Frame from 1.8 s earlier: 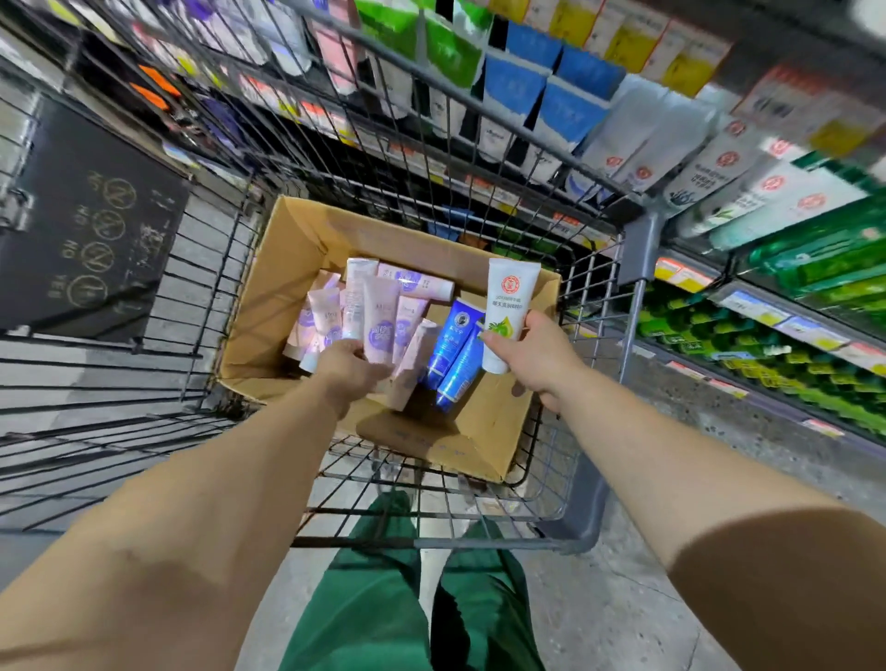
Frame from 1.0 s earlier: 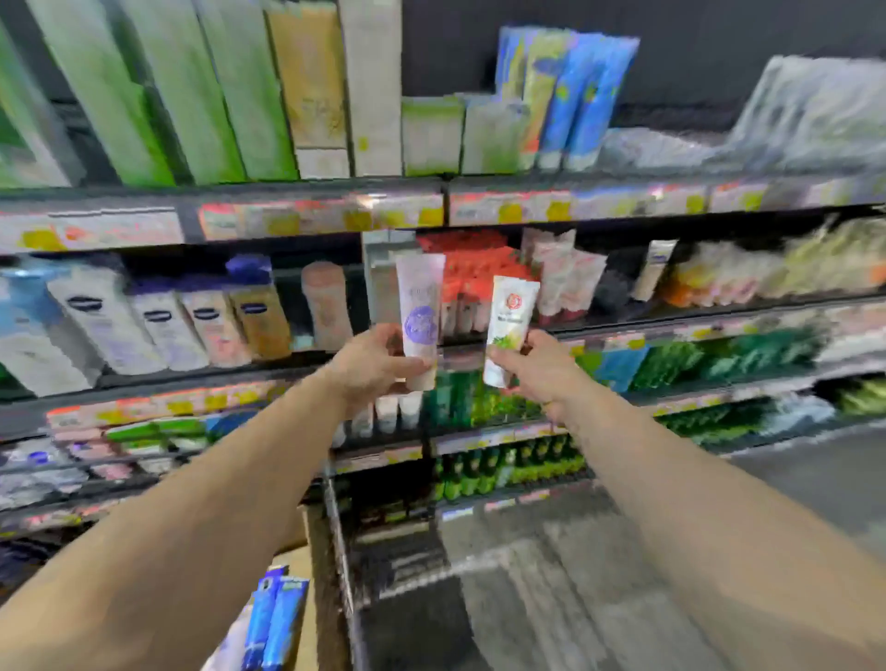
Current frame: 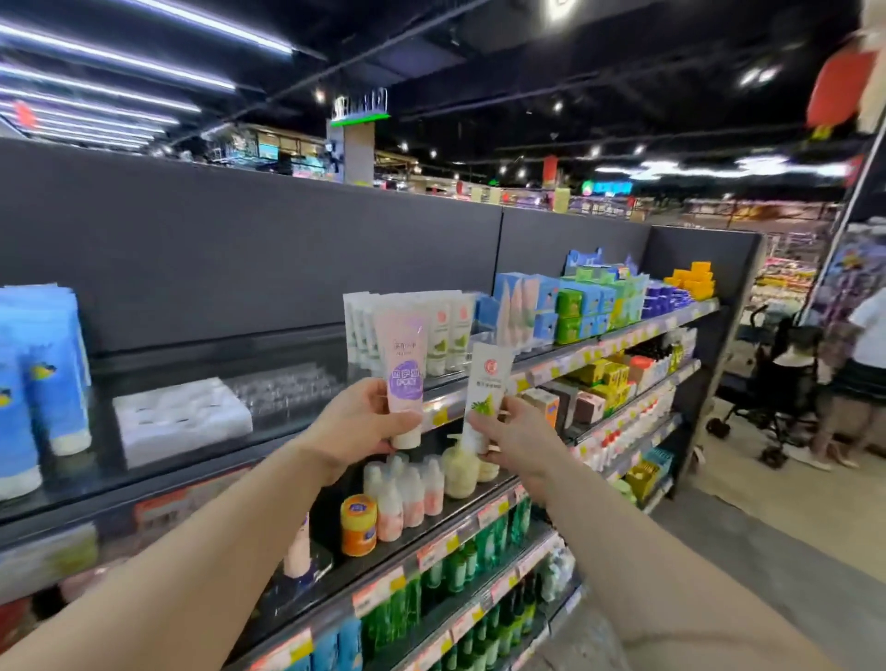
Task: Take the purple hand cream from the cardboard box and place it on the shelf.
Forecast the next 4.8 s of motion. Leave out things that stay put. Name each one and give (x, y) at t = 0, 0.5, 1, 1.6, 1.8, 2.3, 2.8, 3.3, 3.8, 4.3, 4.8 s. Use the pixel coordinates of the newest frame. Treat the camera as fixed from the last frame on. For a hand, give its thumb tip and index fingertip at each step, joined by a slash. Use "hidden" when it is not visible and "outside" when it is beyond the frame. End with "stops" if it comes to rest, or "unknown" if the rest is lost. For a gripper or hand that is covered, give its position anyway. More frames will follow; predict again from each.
white tube with green leaf print: (485, 394) (516, 332) (484, 321) (477, 321) (477, 322) (472, 329) (482, 323) (482, 323) hidden hidden hidden
pink-purple hand cream tube: (404, 376) (442, 343) (441, 334) (442, 336) (443, 335) (443, 336) (433, 328) (295, 330) (182, 332) (136, 338) (138, 348)
left hand: (418, 417)/(414, 393) (456, 371)/(449, 353) (456, 361)/(452, 345) (460, 362)/(449, 346) (461, 361)/(448, 345) (459, 361)/(448, 343) (453, 353)/(437, 337) (321, 366)/(304, 343) (242, 439)/(216, 397) (239, 449)/(218, 392) (238, 447)/(215, 392)
right hand: (468, 413)/(472, 408) (501, 345)/(504, 343) (474, 339)/(476, 329) (474, 338)/(475, 328) (474, 341)/(473, 331) (472, 346)/(470, 339) (462, 337)/(454, 318) (285, 352)/(282, 342) (169, 356)/(181, 342) (129, 364)/(138, 344) (133, 373)/(148, 353)

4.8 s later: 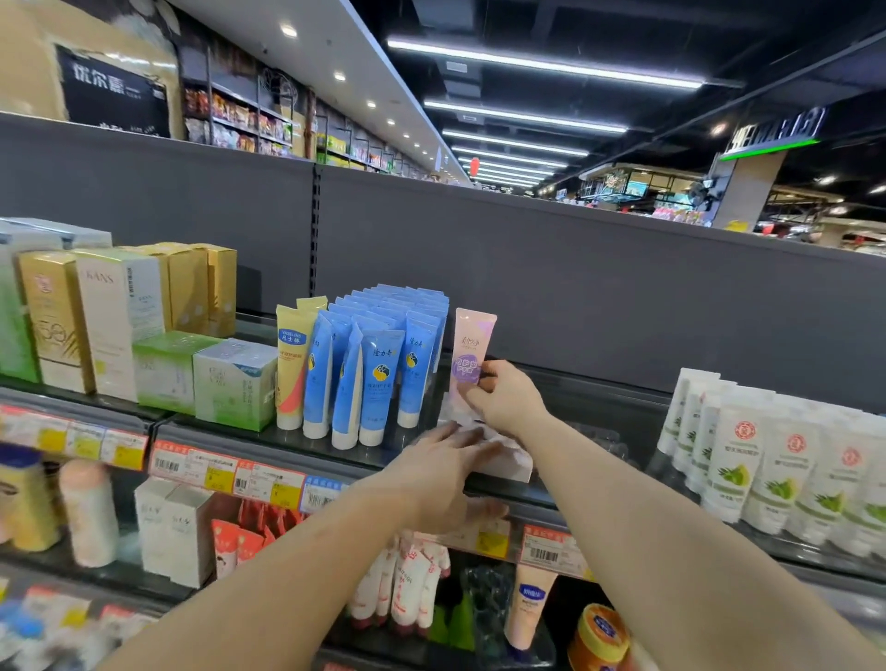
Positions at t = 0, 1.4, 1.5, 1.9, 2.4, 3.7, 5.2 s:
left hand: (506, 499)/(508, 430) outside outside outside outside outside outside
right hand: (457, 383)/(473, 368) outside outside outside outside outside outside

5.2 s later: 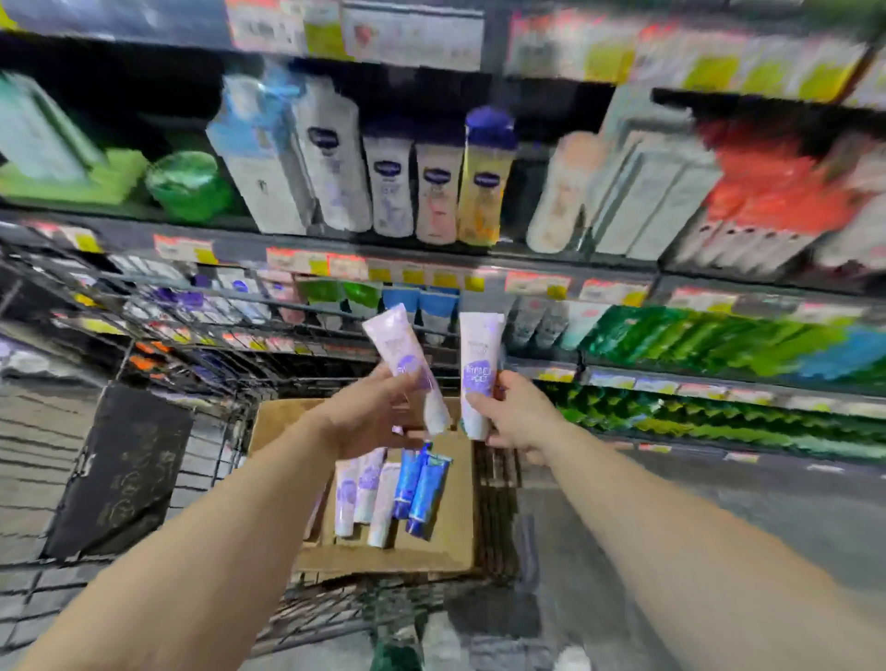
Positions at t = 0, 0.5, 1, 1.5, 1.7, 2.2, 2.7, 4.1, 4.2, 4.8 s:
pink-purple hand cream tube: (479, 372) outside outside outside outside outside stops
pink-purple hand cream tube: (407, 367) outside outside outside outside outside outside outside outside outside
left hand: (426, 372)/(424, 380) outside outside outside outside outside outside outside outside outside
right hand: (467, 391)/(474, 389) outside outside outside outside outside outside outside outside outside

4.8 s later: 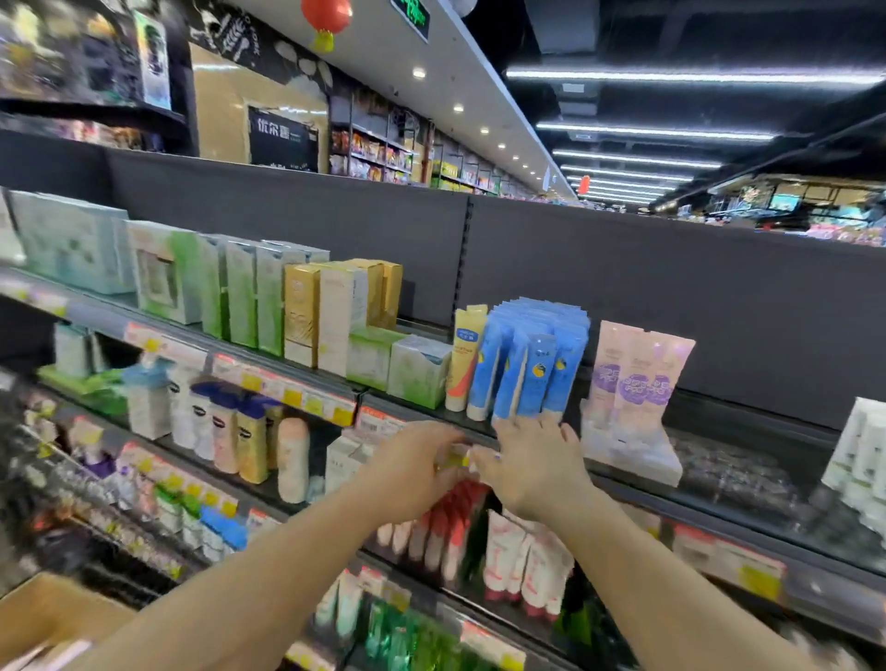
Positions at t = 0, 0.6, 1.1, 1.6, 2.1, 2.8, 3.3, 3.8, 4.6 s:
pink-purple hand cream tube: hidden hidden outside outside outside (13, 665) outside outside (79, 621)
left hand: (471, 467)/(471, 445) outside outside outside outside outside outside outside (6, 630)/(19, 621)
right hand: (474, 438)/(496, 426) outside outside/(11, 503) (53, 568)/(97, 547) outside outside outside outside (44, 629)/(62, 630)

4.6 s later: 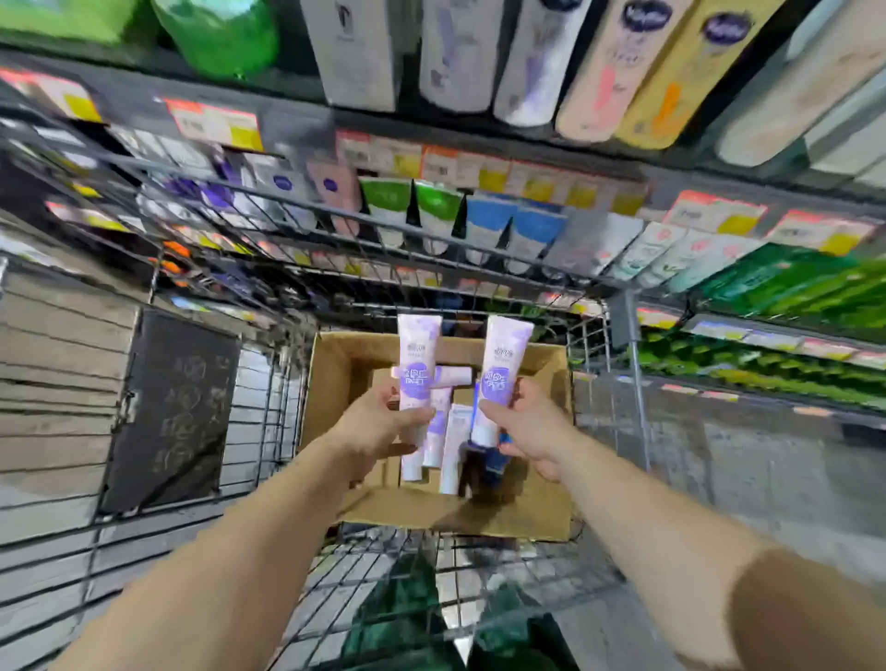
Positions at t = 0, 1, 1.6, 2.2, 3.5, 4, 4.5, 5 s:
pink-purple hand cream tube: (498, 379) outside hidden outside outside stops
left hand: (434, 413)/(427, 398) outside unknown
right hand: (480, 400)/(490, 392) outside unknown

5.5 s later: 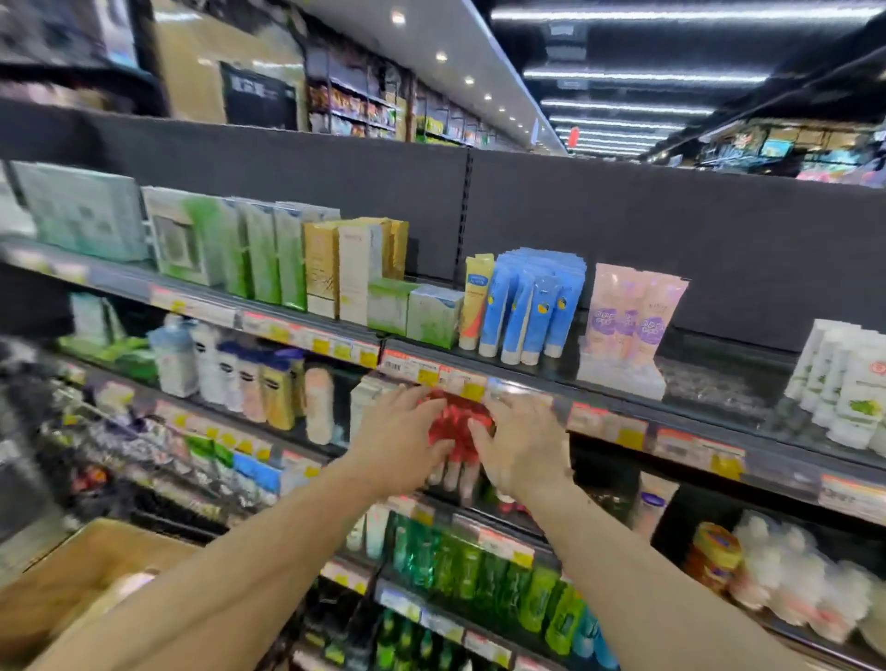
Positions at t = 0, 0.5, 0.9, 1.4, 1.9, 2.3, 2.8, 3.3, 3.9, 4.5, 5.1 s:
pink-purple hand cream tube: hidden (93, 641) (93, 641) (93, 641) (93, 641) (93, 641) (93, 641) (90, 638) (106, 607) (175, 618) (203, 508)
pink-purple hand cream tube: hidden (123, 634) (123, 634) (123, 634) (123, 634) (123, 634) (123, 634) (123, 634) (123, 634) (119, 635) (156, 491)
left hand: (456, 436)/(447, 394) (32, 501)/(39, 443) outside outside/(2, 445) (97, 506)/(110, 476) (88, 565)/(106, 545) (101, 628)/(97, 626) (83, 628)/(80, 631) (106, 599)/(104, 599) (121, 638)/(113, 641) (139, 512)/(147, 501)
right hand: (470, 415)/(482, 411) (46, 485)/(89, 446) outside (20, 478)/(63, 450) (131, 489)/(165, 472) (137, 549)/(165, 544) (119, 620)/(152, 611) (105, 615)/(133, 607) (82, 621)/(111, 621) (134, 628)/(157, 633) (163, 519)/(181, 523)

